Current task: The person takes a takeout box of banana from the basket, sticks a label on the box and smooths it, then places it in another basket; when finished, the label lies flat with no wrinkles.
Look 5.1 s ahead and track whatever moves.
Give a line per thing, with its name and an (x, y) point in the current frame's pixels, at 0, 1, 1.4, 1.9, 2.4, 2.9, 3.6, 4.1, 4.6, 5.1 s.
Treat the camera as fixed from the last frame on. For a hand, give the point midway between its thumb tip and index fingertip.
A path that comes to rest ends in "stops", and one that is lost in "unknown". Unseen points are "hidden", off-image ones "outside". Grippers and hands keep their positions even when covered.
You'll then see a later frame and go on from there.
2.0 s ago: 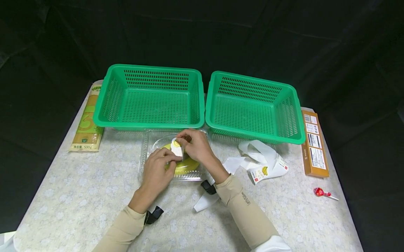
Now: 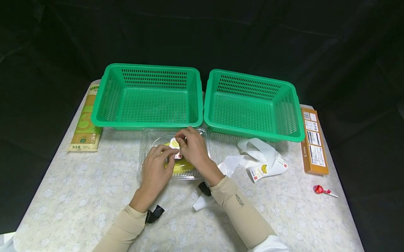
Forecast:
clear plastic takeout box of bananas: (174, 155) (174, 155) (174, 155) (174, 155) (174, 155) (174, 155) (174, 155) (175, 156) (179, 159) (184, 160)
white sticker label with banana picture: (176, 148) (175, 148) (175, 148) (178, 147) (178, 148) (176, 149) (176, 149) (176, 149) (180, 153) (185, 155)
left hand: (184, 151) (183, 146) (183, 147) (183, 147) (184, 147) (170, 142) (158, 143) (153, 145) (158, 150) (162, 152)
right hand: (185, 137) (183, 141) (184, 145) (185, 161) (184, 166) (202, 157) (212, 152) (214, 152) (218, 157) (224, 159)

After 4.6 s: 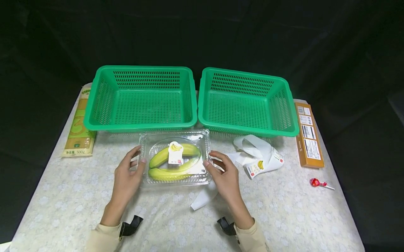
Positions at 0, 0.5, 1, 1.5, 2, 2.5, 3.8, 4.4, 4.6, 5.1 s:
clear plastic takeout box of bananas: (175, 159) (180, 160) (192, 158) (195, 149) (196, 139) (195, 135) (203, 124) (208, 120) (210, 120) (228, 107)
white sticker label with banana picture: (175, 153) (180, 155) (193, 153) (196, 145) (196, 133) (199, 127) (206, 118) (211, 113) (214, 112) (232, 100)
left hand: (153, 151) (157, 153) (166, 156) (170, 151) (176, 148) (178, 141) (187, 130) unknown
right hand: (214, 156) (220, 158) (239, 156) (244, 149) (243, 141) (240, 137) (246, 131) (250, 127) (251, 126) (263, 116)

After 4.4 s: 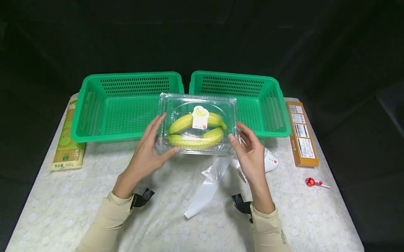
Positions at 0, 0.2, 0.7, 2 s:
clear plastic takeout box of bananas: (198, 125) (199, 124) (217, 110) (227, 106)
white sticker label with banana picture: (200, 118) (202, 117) (220, 103) (230, 98)
right hand: (240, 130) (241, 128) (252, 118) (256, 113)

